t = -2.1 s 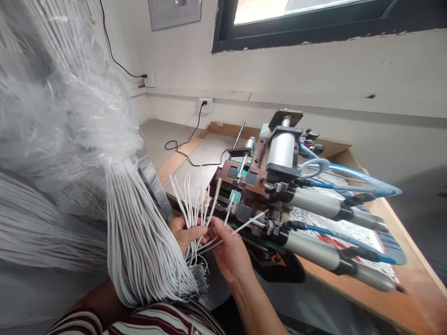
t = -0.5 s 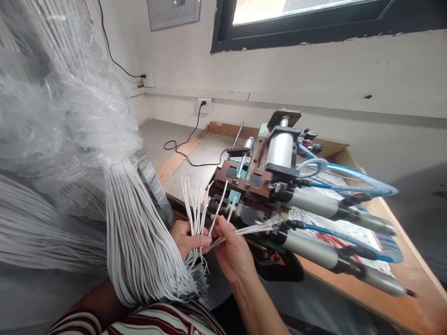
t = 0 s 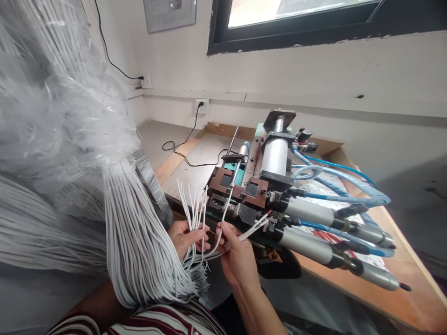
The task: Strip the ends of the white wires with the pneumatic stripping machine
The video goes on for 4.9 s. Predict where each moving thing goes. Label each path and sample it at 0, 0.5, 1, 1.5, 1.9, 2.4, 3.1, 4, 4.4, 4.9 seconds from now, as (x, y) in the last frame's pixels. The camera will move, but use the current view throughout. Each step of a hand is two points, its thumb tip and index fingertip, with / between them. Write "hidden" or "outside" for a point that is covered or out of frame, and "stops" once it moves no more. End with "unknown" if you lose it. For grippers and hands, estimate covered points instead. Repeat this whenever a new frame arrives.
left hand: (207, 228)/(208, 229) (198, 218)/(196, 214) (203, 231)/(203, 231) (204, 231)/(205, 229) (202, 229)/(202, 230) (203, 230)/(205, 232) (207, 247)/(203, 244) (198, 226)/(200, 225) stops
right hand: (221, 223)/(219, 226) (219, 223)/(215, 224) (222, 214)/(214, 216) (221, 231)/(217, 228) (224, 222)/(219, 220) (219, 228)/(212, 228) (219, 225)/(212, 225) (220, 226)/(213, 225) (223, 216)/(216, 218) (221, 227)/(216, 227)

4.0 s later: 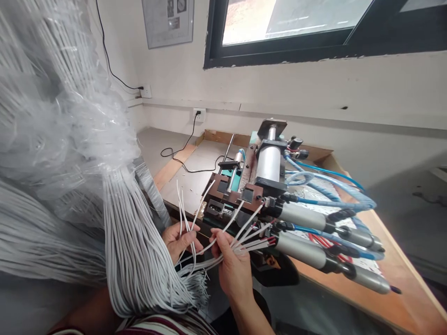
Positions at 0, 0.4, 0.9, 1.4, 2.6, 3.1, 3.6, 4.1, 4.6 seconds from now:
left hand: (196, 232)/(198, 231) (194, 229)/(199, 235) (194, 229)/(200, 232) (190, 227)/(199, 229) (197, 233)/(199, 243) (194, 229)/(194, 231) (207, 232)/(205, 231) (186, 214)/(194, 217) (210, 249)/(211, 263)
right hand: (218, 232)/(211, 231) (220, 222)/(213, 224) (218, 233)/(214, 233) (222, 231)/(218, 229) (221, 233)/(213, 233) (207, 246)/(203, 252) (205, 244)/(198, 241) (225, 232)/(217, 233) (216, 228)/(208, 231)

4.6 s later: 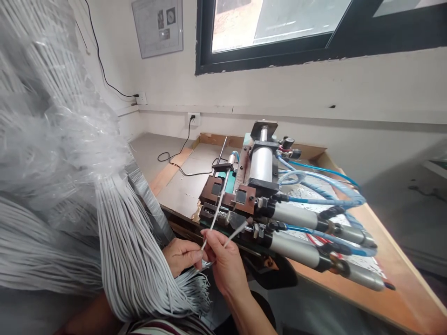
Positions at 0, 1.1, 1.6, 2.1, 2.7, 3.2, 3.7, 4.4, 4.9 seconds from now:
bundle of white wires: (134, 264) (128, 238) (121, 252) (78, 299) (97, 259) (88, 273) (105, 231) stops
bundle of white wires: hidden hidden hidden (113, 239) (131, 253) (136, 267) (151, 252) (133, 319) (146, 293)
left hand: (204, 252)/(206, 267) (139, 245)/(147, 254) (107, 277)/(121, 298) (68, 333)/outside (33, 287)/(90, 291) (59, 325)/(91, 288) (173, 287)/(179, 258) unknown
right hand: (209, 231)/(202, 234) (212, 299)/(210, 315) (173, 262)/(176, 265) (89, 204)/(99, 185) (121, 213)/(114, 205) (125, 225)/(113, 233) unknown

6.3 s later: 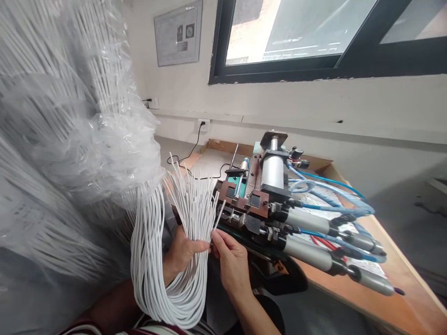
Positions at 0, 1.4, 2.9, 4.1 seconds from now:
bundle of white wires: (166, 274) (167, 270) (171, 269) (173, 262)
left hand: (209, 246)/(209, 229) (207, 265)/(205, 248) unknown
right hand: (214, 232)/(209, 231) (230, 220)/(224, 221) (225, 235)/(218, 241) (233, 232)/(230, 238)

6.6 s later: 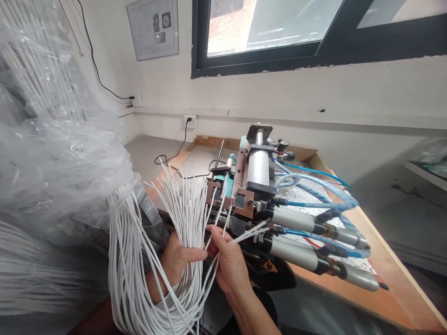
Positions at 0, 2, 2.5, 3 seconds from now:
left hand: (207, 255)/(207, 240) (205, 235)/(200, 225) unknown
right hand: (214, 226)/(208, 231) (218, 235)/(215, 243) (215, 231)/(216, 239) (212, 234)/(207, 236)

